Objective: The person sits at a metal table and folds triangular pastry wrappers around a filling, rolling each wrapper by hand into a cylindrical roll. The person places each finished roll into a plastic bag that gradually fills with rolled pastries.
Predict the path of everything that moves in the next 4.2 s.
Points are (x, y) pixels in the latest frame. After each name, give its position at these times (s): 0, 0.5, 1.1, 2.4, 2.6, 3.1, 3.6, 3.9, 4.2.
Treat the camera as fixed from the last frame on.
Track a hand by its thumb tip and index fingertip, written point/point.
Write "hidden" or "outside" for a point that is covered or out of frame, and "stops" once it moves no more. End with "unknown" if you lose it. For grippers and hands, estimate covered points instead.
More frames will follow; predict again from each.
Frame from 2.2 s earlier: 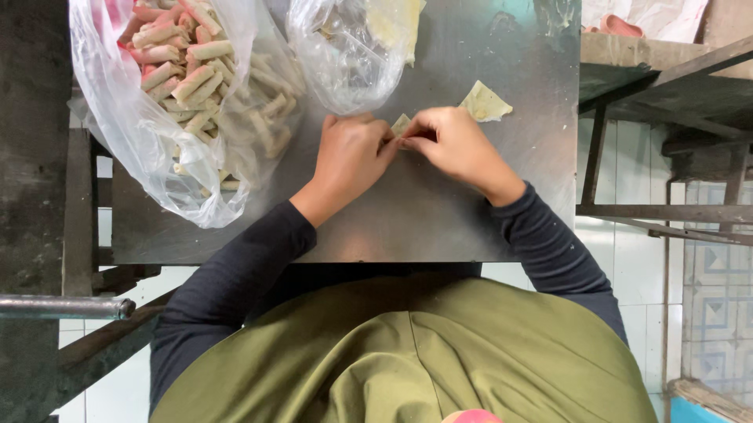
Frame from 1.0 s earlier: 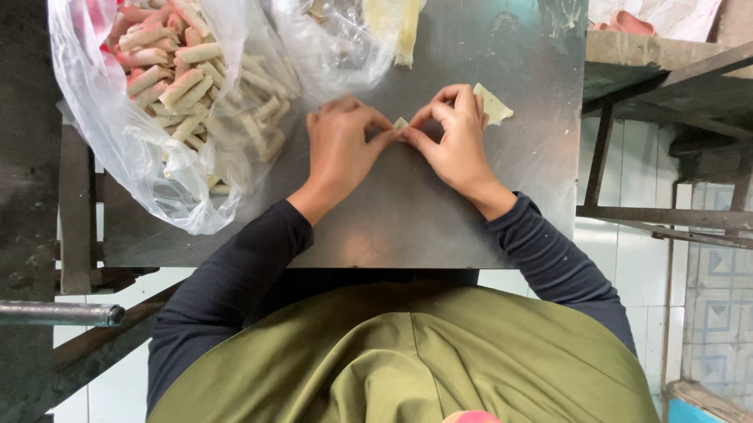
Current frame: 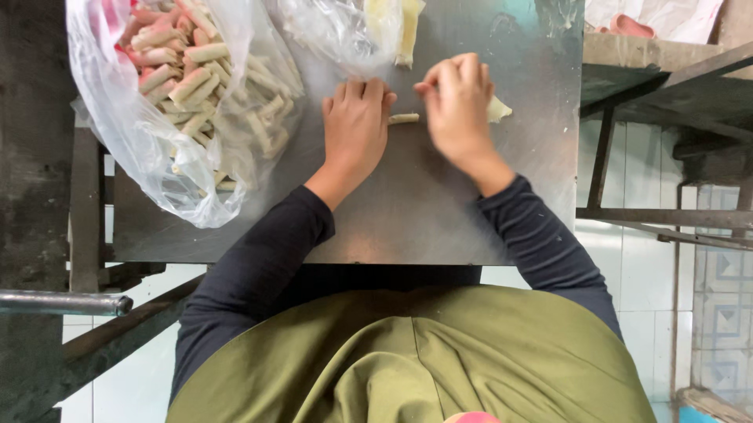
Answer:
filled pastry wrapper roll: (400, 119) (319, 49) hidden hidden hidden hidden hidden hidden hidden
filled pastry wrapper roll: (499, 109) (461, 111) (427, 125) stops
small metal spoon: hidden hidden hidden (363, 35) (404, 50) (467, 122) (464, 128) (468, 130) (477, 116)
left hand: (392, 100)/(387, 96) (304, 65)/(296, 64) (345, 61)/(340, 17) (312, 29)/outside (335, 88)/(339, 61) (389, 137)/(390, 130) (395, 131)/(390, 118) (395, 135)/(388, 128) (396, 131)/(391, 128)
right hand: (420, 90)/(430, 84) (464, 113)/(474, 102) (412, 57)/(414, 57) (375, 46)/(375, 43) (434, 68)/(431, 65) (494, 129)/(491, 125) (495, 135)/(487, 129) (513, 143)/(497, 136) (515, 130)/(510, 124)

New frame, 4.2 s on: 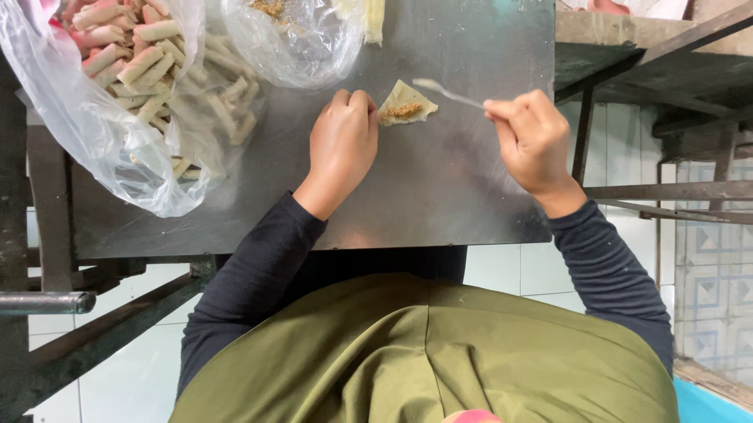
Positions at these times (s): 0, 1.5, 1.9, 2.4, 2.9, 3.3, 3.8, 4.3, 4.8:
left hand: (374, 116)/(368, 113) (375, 123)/(375, 119) (369, 128)/(370, 114) (381, 128)/(377, 123) (392, 119)/(396, 112) (393, 115)/(389, 109) (393, 127)/(395, 120) (393, 113)/(395, 107) (395, 119)/(390, 116)
right hand: (492, 110)/(487, 103) (428, 114)/(435, 107) (418, 123)/(412, 111) (419, 126)/(412, 113) (420, 124)/(411, 114) (419, 121)/(410, 109) (416, 127)/(408, 112) (414, 110)/(409, 106) (413, 113)/(416, 106)

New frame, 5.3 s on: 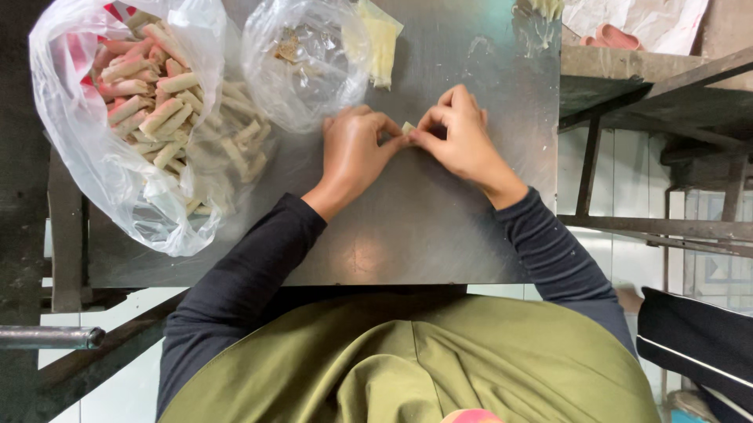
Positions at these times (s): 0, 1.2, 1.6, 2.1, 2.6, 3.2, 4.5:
filled pastry wrapper roll: (407, 133) (406, 123) (405, 107) (403, 103) (405, 105) hidden hidden
large plastic bag of rolled pastries: (151, 120) (151, 120) (151, 120) (151, 120) (151, 120) (183, 106) (118, 111)
left hand: (405, 139)/(395, 138) (397, 123)/(394, 125) (394, 91)/(393, 86) (403, 110)/(401, 103) (400, 107)/(399, 102) (167, 66)/(115, 43) (210, 194)/(80, 203)
right hand: (415, 136)/(424, 133) (414, 117)/(418, 116) (411, 80)/(417, 80) (409, 107)/(413, 99) (428, 88)/(428, 79) (425, 76)/(427, 69) outside

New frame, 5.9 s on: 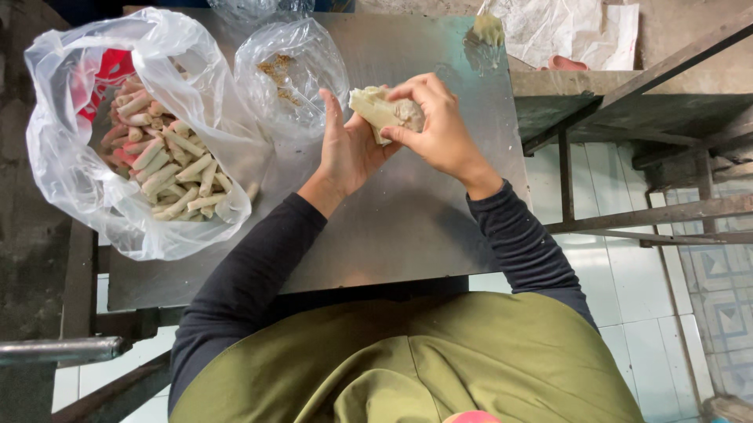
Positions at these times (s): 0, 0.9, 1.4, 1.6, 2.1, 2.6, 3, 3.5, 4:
stack of pastry wrappers: (384, 113) (382, 119) (367, 121) (369, 124) (370, 126) (387, 130) (374, 133) (371, 137) (372, 140)
single triangular pastry wrapper: hidden hidden hidden hidden hidden hidden hidden (479, 74) (447, 87)
left hand: (317, 90)/(392, 87) (389, 143)/(382, 94) (390, 138)/(372, 85) (391, 138)/(369, 85) (392, 137)/(370, 85) (384, 135)/(386, 119) (378, 129)/(378, 118) (369, 128)/(367, 121) (371, 133)/(369, 124)
right hand: (384, 131)/(392, 97) (383, 152)/(392, 91) (379, 147)/(391, 102) (385, 148)/(393, 122) (393, 153)/(389, 143) (398, 116)/(420, 92) (389, 129)/(394, 122) (486, 69)/(486, 64) (453, 101)/(444, 97)

